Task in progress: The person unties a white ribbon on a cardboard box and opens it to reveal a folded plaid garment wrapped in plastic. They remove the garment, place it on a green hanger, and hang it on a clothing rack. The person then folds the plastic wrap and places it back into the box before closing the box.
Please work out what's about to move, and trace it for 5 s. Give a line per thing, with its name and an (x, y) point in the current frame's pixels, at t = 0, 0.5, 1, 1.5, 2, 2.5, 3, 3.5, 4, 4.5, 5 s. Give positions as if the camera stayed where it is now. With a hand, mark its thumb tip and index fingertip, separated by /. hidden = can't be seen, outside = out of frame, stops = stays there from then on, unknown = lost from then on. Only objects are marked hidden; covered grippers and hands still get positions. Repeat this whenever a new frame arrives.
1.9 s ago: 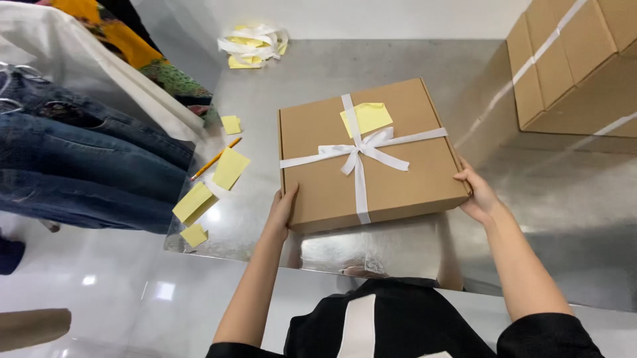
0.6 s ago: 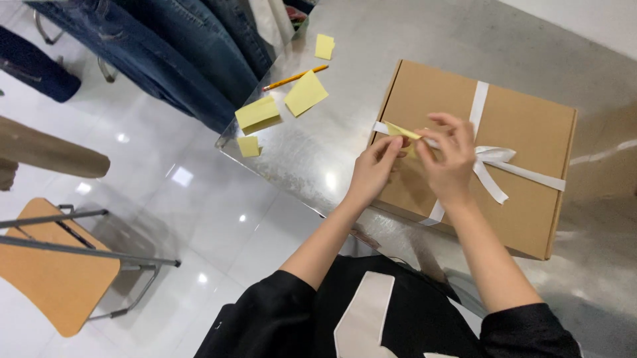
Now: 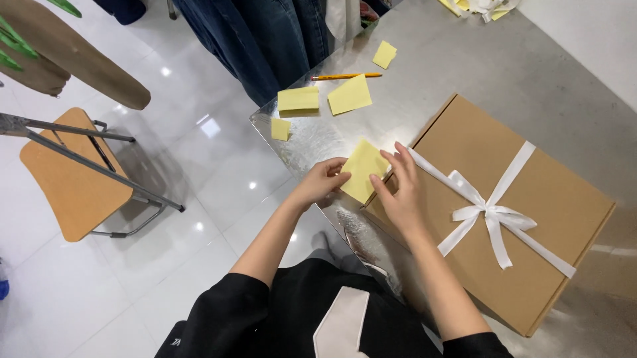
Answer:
yellow paper note: (363, 170) (344, 130) (340, 83) (345, 83) (346, 87) (345, 93) (344, 97) (344, 88) stops
left hand: (352, 174)/(356, 162) (339, 136)/(332, 133) (333, 89)/(334, 89) (328, 88)/(335, 83) (329, 86)/(336, 82) (328, 85)/(335, 82) (293, 94)/(295, 82) (297, 103)/(300, 88) (299, 106)/(306, 88) (302, 112)/(309, 93) (425, 204)/(431, 193)
right hand: (372, 176)/(383, 153) (370, 137)/(364, 128) (366, 97)/(362, 84) (368, 94)/(373, 82) (369, 98)/(372, 88) (369, 98)/(373, 89) (360, 109)/(368, 98) (354, 98)/(365, 87) (354, 88)/(363, 76) (379, 113)/(381, 104) (488, 233)/(504, 229)

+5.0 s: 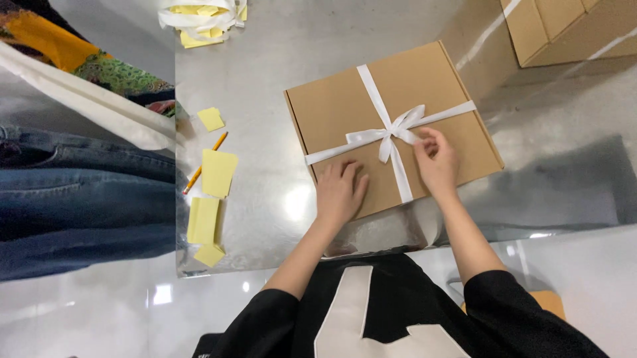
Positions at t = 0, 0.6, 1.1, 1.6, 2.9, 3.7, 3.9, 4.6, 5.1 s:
white ribbon: (390, 131) (396, 139) (394, 147) (401, 181) (407, 181) (388, 165) (389, 161) (396, 152) (395, 146)
left hand: (366, 178)/(360, 167) (396, 158)/(377, 150) (387, 185)/(380, 191) (402, 264)/(395, 272) (372, 282)/(363, 266) (372, 270)/(374, 260) (388, 284)/(390, 273) (395, 280)/(397, 265) (386, 204)/(384, 190)
right hand: (417, 145)/(421, 131) (403, 159)/(405, 155) (403, 162)/(407, 161) (413, 232)/(414, 230) (412, 246)/(413, 222) (395, 261)/(394, 256) (426, 276)/(427, 274) (451, 251)/(468, 224) (439, 148)/(447, 128)

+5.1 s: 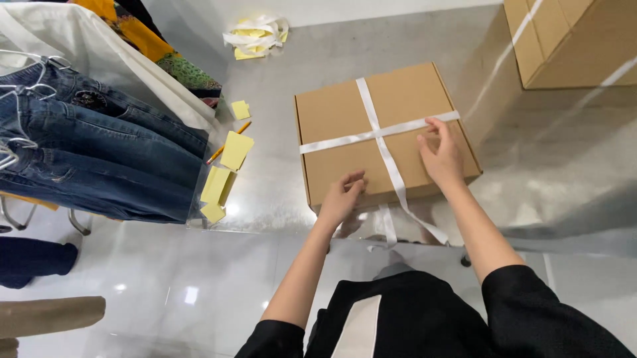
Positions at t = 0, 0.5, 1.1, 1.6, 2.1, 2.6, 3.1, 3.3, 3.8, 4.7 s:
flat brown cardboard box: (384, 135) (384, 135) (384, 135) (384, 135) (384, 135) (422, 126) (434, 120) (437, 120) (453, 114) (449, 138)
white ribbon: (378, 133) (380, 133) (383, 129) (326, 138) (418, 125) (418, 125) (418, 125) (418, 125) (433, 125) (374, 171)
left hand: (362, 183)/(365, 173) (372, 130)/(365, 120) (369, 92)/(371, 102) (280, 163)/(281, 182) (295, 155)/(290, 155) (353, 168)/(330, 161) (368, 148)/(348, 158) (358, 144)/(336, 159) (396, 156)/(392, 184) (350, 101)/(350, 107)
right hand: (419, 139)/(427, 121) (388, 128)/(396, 109) (400, 120)/(400, 112) (402, 124)/(399, 119) (407, 125)/(404, 116) (482, 132)/(484, 114) (514, 140)/(540, 139) (513, 136)/(545, 144) (487, 138)/(503, 141) (503, 122)/(494, 113)

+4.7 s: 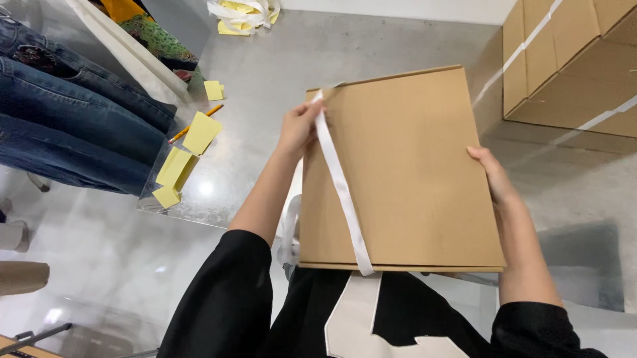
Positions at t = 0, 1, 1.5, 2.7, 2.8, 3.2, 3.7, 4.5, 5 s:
flat brown cardboard box: (396, 171) (374, 121) (296, 218) stops
white ribbon: (338, 179) (269, 221) outside outside outside outside outside outside outside
left hand: (323, 103)/(323, 109) (186, 200)/(191, 197) outside/(93, 347) outside outside outside outside outside outside
right hand: (470, 152)/(466, 140) (416, 151)/(411, 161) (370, 186)/(379, 182) outside outside outside outside outside outside

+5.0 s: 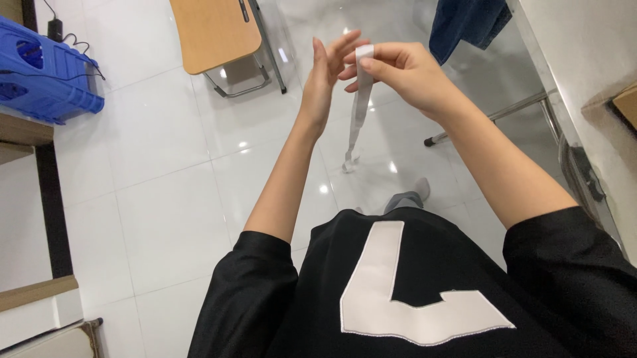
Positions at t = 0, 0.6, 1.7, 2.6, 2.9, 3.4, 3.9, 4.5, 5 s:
white ribbon: (361, 94) (377, 80) (362, 85) (397, 81) (411, 80) (384, 104) (386, 104) (370, 94) (373, 117)
left hand: (315, 40)/(361, 32) (394, 90)/(392, 63) (367, 25)/(387, 11) (382, 71)/(427, 85) (422, 99)/(442, 107) (396, 34)/(419, 25) (408, 46)/(434, 46) (380, 30)/(408, 29) (331, 74)/(360, 76)
right hand: (361, 61)/(347, 60) (382, 47)/(366, 40) (387, 72)/(351, 95) (403, 32)/(381, 22) (435, 17)/(410, 12) (399, 103)/(364, 131) (365, 136)/(362, 126) (359, 136)/(357, 148) (374, 122)/(369, 139)

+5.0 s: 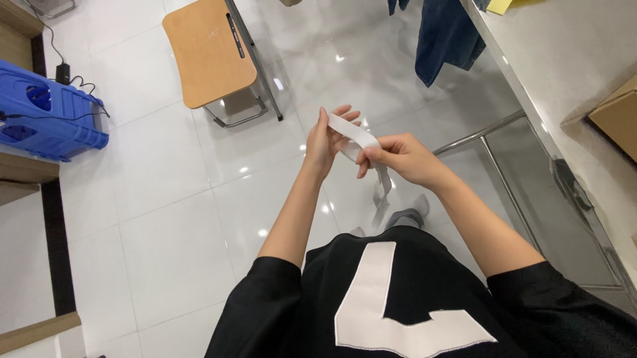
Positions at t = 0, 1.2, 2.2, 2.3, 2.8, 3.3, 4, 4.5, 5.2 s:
flat brown cardboard box: (617, 119) (617, 119) (617, 119) (617, 119) (617, 119) (617, 119) outside outside outside
white ribbon: (362, 144) (357, 140) (492, 42) (520, 32) (558, 10) outside (579, 5) stops
left hand: (321, 106)/(349, 106) (349, 81)/(375, 81) (492, 26)/(491, 44) (512, 26)/(498, 41) (534, 34)/(521, 42) (539, 31)/(513, 25) outside outside outside
right hand: (362, 150)/(358, 165) (360, 149)/(349, 165) (500, 77)/(501, 62) (533, 62)/(534, 45) (582, 19)/(574, 10) (599, 12)/outside outside outside outside/(626, 355)

